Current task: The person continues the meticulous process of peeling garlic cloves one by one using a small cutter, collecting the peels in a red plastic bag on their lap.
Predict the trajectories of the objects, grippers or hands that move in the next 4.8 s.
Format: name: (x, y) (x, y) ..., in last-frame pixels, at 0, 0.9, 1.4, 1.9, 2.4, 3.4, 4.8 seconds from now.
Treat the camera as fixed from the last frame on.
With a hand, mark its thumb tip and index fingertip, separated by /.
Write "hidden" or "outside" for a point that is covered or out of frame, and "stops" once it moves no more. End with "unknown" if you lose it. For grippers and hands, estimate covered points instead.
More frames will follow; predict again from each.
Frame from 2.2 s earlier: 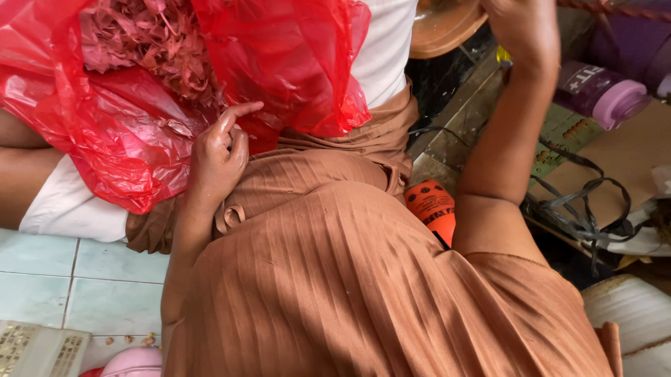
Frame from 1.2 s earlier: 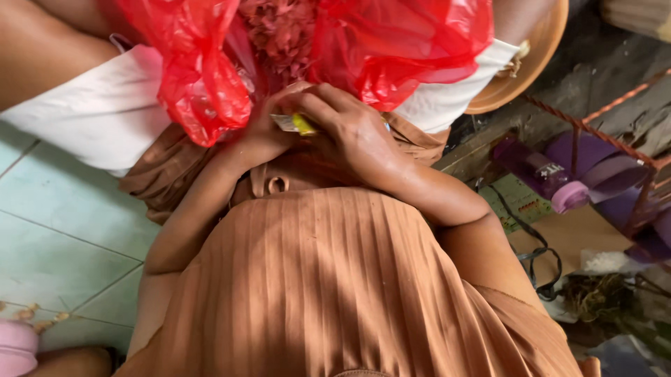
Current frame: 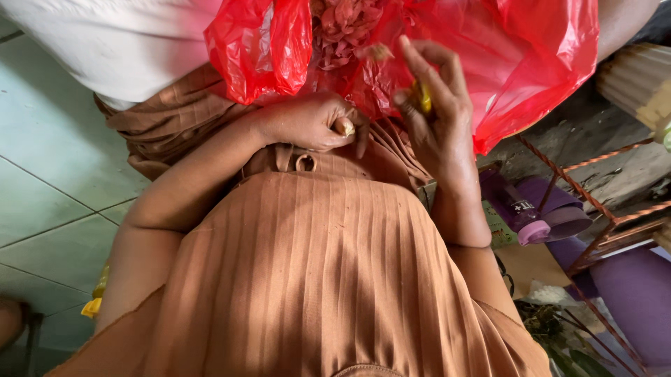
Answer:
small yellow cutter: (423, 96) (370, 135) (357, 134) (382, 134) (402, 170) (395, 137) (412, 120)
garlic clove: (344, 127) (352, 118) (352, 118) (356, 127) (359, 130) (353, 112) (358, 133)
left hand: (355, 147)/(357, 164) (358, 137)/(404, 77) (355, 142)/(407, 80) (361, 146)/(409, 89) (359, 133)/(403, 68) (373, 135)/(398, 50) (364, 136)/(400, 73)
right hand: (395, 98)/(405, 53) (378, 151)/(366, 105) (367, 154)/(362, 121) (367, 150)/(365, 124) (393, 145)/(376, 124) (366, 120)/(371, 117) (378, 132)/(381, 113)

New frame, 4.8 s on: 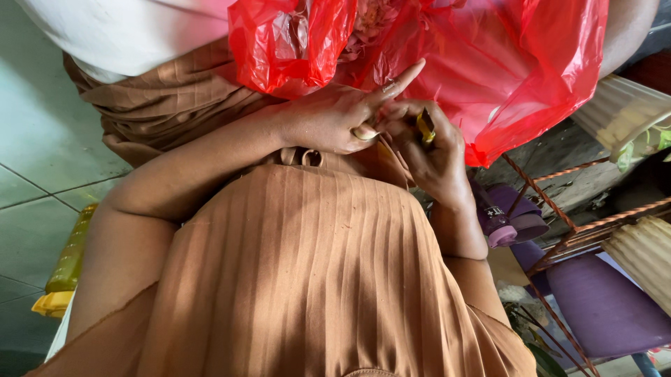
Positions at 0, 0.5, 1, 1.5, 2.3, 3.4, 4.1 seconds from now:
small yellow cutter: (425, 126) (391, 144) (387, 146) (405, 138) (393, 169) (443, 129) (407, 150)
left hand: (368, 136)/(414, 78) (369, 144)/(419, 74) (376, 156)/(421, 81) (382, 161)/(420, 88) (365, 157)/(418, 89) (372, 157)/(419, 94) (372, 158)/(364, 148)
right hand: (390, 134)/(393, 115) (395, 165)/(380, 131) (395, 164)/(378, 142) (381, 161)/(373, 147) (367, 149)/(374, 149) (420, 110)/(431, 88) (377, 139)/(379, 134)

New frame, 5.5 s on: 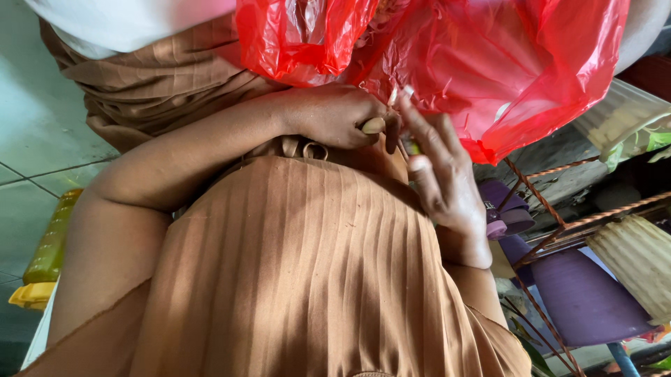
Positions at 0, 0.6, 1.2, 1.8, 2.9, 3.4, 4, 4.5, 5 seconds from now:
small yellow cutter: (412, 148) (383, 148) (379, 146) (384, 145) (395, 141) (387, 155) stops
garlic clove: (373, 126) (369, 129) (368, 130) (370, 130) (368, 132) (363, 137) stops
left hand: (376, 138)/(388, 149) (364, 153)/(365, 147) (370, 156)/(363, 150) (368, 154)/(360, 146) (368, 152)/(350, 144) (369, 157)/(353, 144) (376, 168)/(360, 166) (371, 164)/(359, 167) (370, 164)/(361, 168)
right hand: (416, 169)/(406, 108) (383, 165)/(377, 134) (383, 164)/(374, 134) (385, 164)/(383, 133) (396, 161)/(386, 126) (387, 172)/(378, 145) (392, 175)/(379, 146) (399, 166)/(381, 147) (395, 171)/(377, 146)

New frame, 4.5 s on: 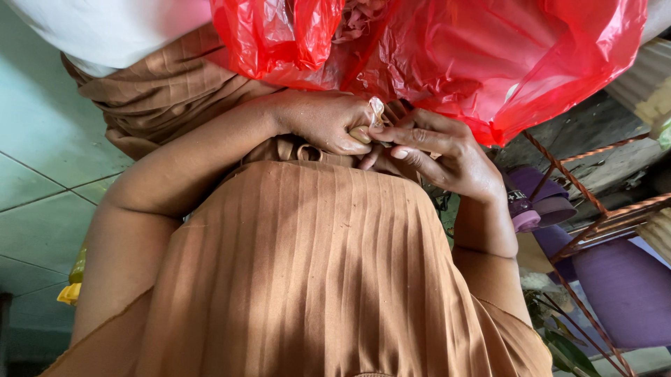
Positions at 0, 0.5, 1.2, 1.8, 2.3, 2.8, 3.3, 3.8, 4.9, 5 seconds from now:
small yellow cutter: (386, 145) (384, 146) (379, 145) (387, 140) (393, 137) (389, 151) (420, 141) (399, 151) (385, 149) (383, 150)
left hand: (371, 157)/(357, 161) (370, 157)/(360, 162) (380, 165)/(351, 147) (372, 162)/(358, 173) (376, 156)/(365, 166) (379, 154)/(371, 153) (379, 152)/(372, 162) (378, 156)/(374, 160) (374, 165)/(368, 168) (369, 160)/(364, 170)
right hand: (395, 157)/(375, 139) (390, 163)/(370, 138) (392, 158)/(372, 141) (397, 134)/(379, 113) (366, 146)/(373, 132) (361, 138)/(366, 133) (386, 129)/(388, 125) (371, 148)/(370, 133) (397, 164)/(379, 137) (397, 167)/(375, 139)

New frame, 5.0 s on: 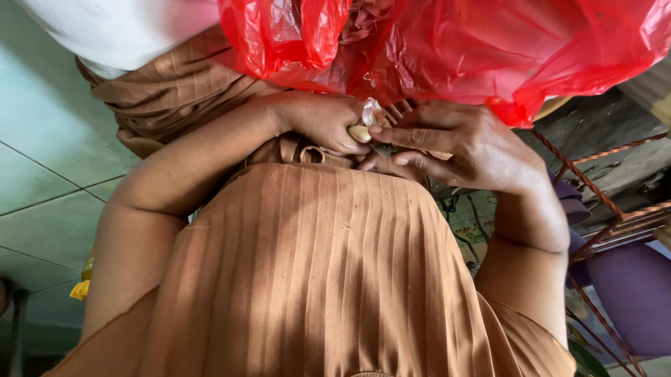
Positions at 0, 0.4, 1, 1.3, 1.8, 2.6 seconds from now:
small yellow cutter: (388, 150) (382, 154) (396, 135) (401, 135) (391, 152) (393, 136)
right hand: (402, 168)/(380, 139) (398, 173)/(373, 149) (397, 158)/(369, 149) (391, 164)/(364, 148) (391, 179)/(369, 146) (394, 166)/(364, 148)

